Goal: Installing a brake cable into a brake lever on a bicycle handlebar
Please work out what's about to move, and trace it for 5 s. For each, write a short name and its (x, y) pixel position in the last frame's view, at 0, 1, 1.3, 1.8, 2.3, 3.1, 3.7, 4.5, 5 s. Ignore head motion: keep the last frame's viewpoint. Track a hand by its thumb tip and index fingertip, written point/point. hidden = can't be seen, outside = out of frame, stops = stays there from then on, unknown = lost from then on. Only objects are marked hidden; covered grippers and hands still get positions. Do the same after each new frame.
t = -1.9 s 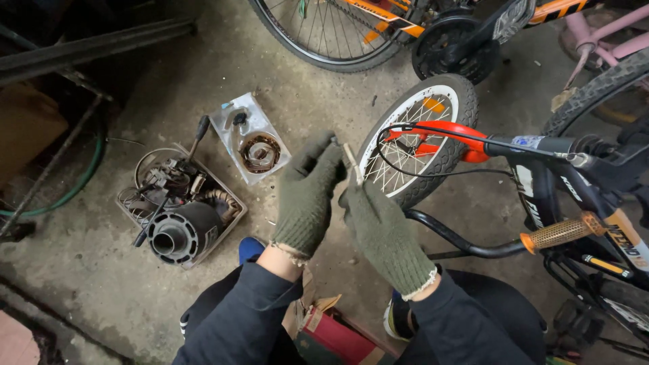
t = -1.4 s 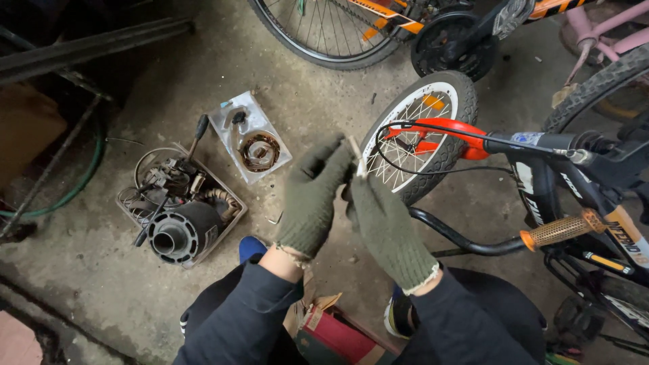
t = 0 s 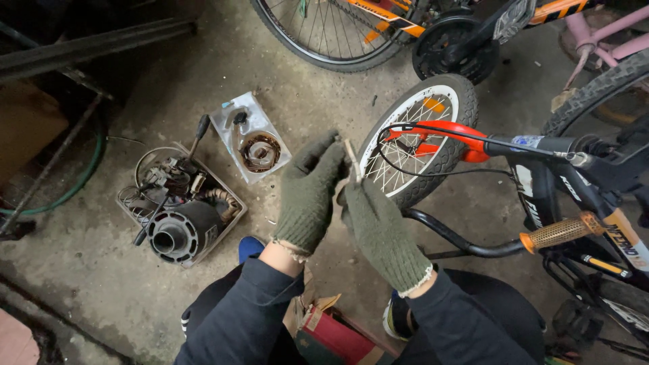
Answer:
white toothbrush: (354, 161) (354, 163) (354, 162) (363, 158) (373, 152) (373, 152) (382, 143) (377, 143) (373, 145)
small metal bolt: (338, 138) (339, 136) (338, 135) (350, 144) (361, 148) stops
left hand: (340, 144)/(332, 132) (340, 139)/(333, 128) (335, 140)/(331, 130) (352, 145)/(345, 137) (362, 156)/(355, 140) (356, 152)/(360, 140) (352, 153)/(358, 146) (349, 151)/(358, 142) (352, 146)/(358, 140)
right hand: (351, 202)/(342, 199) (347, 208)/(341, 198) (350, 200)/(345, 199) (359, 205)/(356, 179) (370, 189)/(372, 175) (371, 184)/(374, 169) (381, 185)/(376, 158) (373, 176)/(383, 164) (369, 173)/(378, 161)

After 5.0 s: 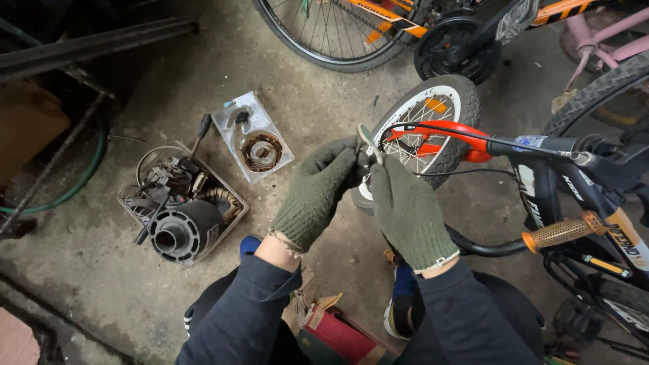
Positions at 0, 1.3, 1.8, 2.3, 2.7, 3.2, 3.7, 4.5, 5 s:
white toothbrush: (373, 147) (369, 150) (380, 138) (385, 135) (381, 141) (382, 142) (369, 149) stops
small metal bolt: (359, 147) (357, 151) (362, 150) (359, 148) (356, 146) (362, 150) (351, 147) stops
left hand: (352, 148)/(358, 142) (350, 151)/(359, 145) (353, 154)/(360, 146) (350, 152)/(357, 143) (347, 151)/(356, 143) (357, 152)/(362, 146) (346, 150)/(350, 144) (338, 149)/(326, 127) (341, 151)/(329, 135)
right hand: (369, 175)/(378, 163) (380, 173)/(378, 162) (377, 165)/(382, 152) (384, 163)/(385, 153) (376, 164)/(382, 155) (379, 168)/(383, 162) (375, 190)/(367, 174) (369, 201)/(362, 179) (371, 200)/(366, 175)

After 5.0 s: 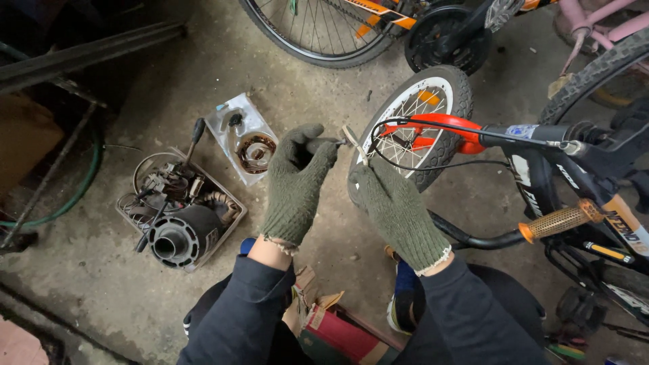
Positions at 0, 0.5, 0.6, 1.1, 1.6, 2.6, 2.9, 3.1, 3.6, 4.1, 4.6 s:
white toothbrush: (358, 147) (369, 140) (360, 146) (358, 146) (357, 145) (352, 145) (348, 151) (352, 150) (344, 151) (347, 152) (339, 158)
small metal bolt: (340, 143) (333, 136) (338, 142) (338, 141) (337, 142) (335, 135) (332, 135) (330, 135) (326, 133) (327, 135) (315, 130)
left hand: (331, 146)/(318, 130) (328, 139)/(314, 131) (330, 140)/(315, 133) (335, 144)/(319, 140) (334, 143)/(315, 144) (335, 144)/(332, 132) (332, 139)/(327, 127) (336, 145)/(332, 125) (330, 143)/(325, 127) (333, 141)/(326, 128) (323, 135)/(315, 125)
right hand: (364, 195)/(358, 169) (370, 174)/(362, 175) (367, 178)/(358, 175) (366, 190)/(359, 167) (358, 184)/(359, 165) (353, 187)/(350, 167) (354, 191)/(349, 173) (354, 188)/(353, 172) (351, 185)/(348, 176) (356, 186)/(346, 171) (339, 188)/(345, 183)

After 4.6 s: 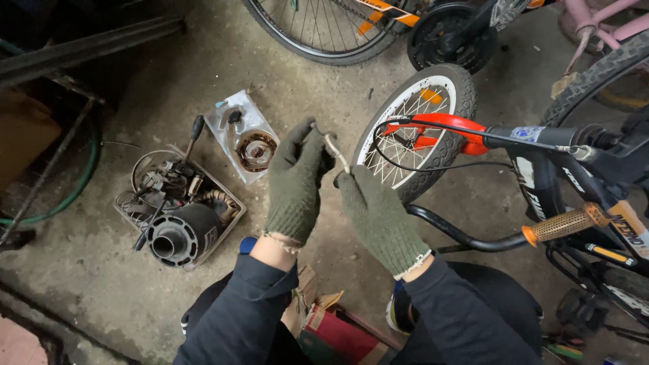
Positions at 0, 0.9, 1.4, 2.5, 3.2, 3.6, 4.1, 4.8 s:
white toothbrush: (340, 156) (355, 148) (356, 146) (355, 146) (357, 146) (350, 150) (347, 152) (353, 148)
small metal bolt: (315, 128) (338, 136) (347, 147) (338, 134) (341, 136) (330, 126) (322, 122) (336, 131)
left hand: (324, 133)/(315, 123) (343, 146)/(335, 129) (351, 153)/(335, 123) (347, 146)/(337, 124) (346, 150)/(338, 124) (334, 138)/(331, 116) (326, 133)/(325, 113) (347, 142)/(342, 121)
right hand: (340, 186)/(346, 182) (361, 183)/(365, 166) (355, 188)/(351, 169) (360, 174)/(351, 178) (358, 175)/(348, 183) (355, 188)/(343, 191) (352, 178)/(347, 188) (351, 185)/(344, 185)

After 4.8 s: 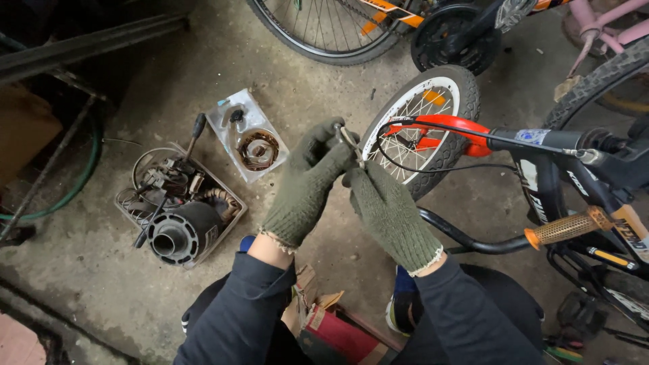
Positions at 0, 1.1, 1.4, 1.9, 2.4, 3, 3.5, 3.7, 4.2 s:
left hand: (349, 143)/(343, 122) (334, 137)/(339, 119) (340, 143)/(342, 123) (351, 149)/(367, 141) (342, 139)/(346, 124) (339, 140)/(345, 127) (344, 146)/(348, 124) stops

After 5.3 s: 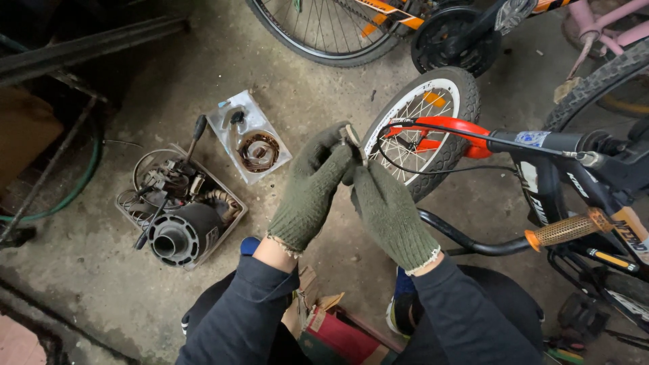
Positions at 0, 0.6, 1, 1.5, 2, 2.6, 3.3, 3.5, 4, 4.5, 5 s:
left hand: (347, 146)/(350, 125) (341, 143)/(345, 125) (348, 147)/(352, 130) (346, 148)/(349, 129) (346, 144)/(350, 125) (347, 149)/(353, 131) (351, 152)/(356, 131) (353, 154)/(351, 128) (362, 159)/(349, 126) (359, 155)/(347, 122) (351, 150)/(351, 121)
right hand: (355, 183)/(348, 184) (349, 185)/(348, 178) (356, 186)/(351, 183) (355, 183)/(350, 187) (357, 179)/(349, 188) (357, 186)/(353, 184) (363, 182)/(360, 187) (363, 182)/(354, 179) (362, 179)/(359, 175) (364, 171)/(361, 170) (365, 169)/(364, 166)

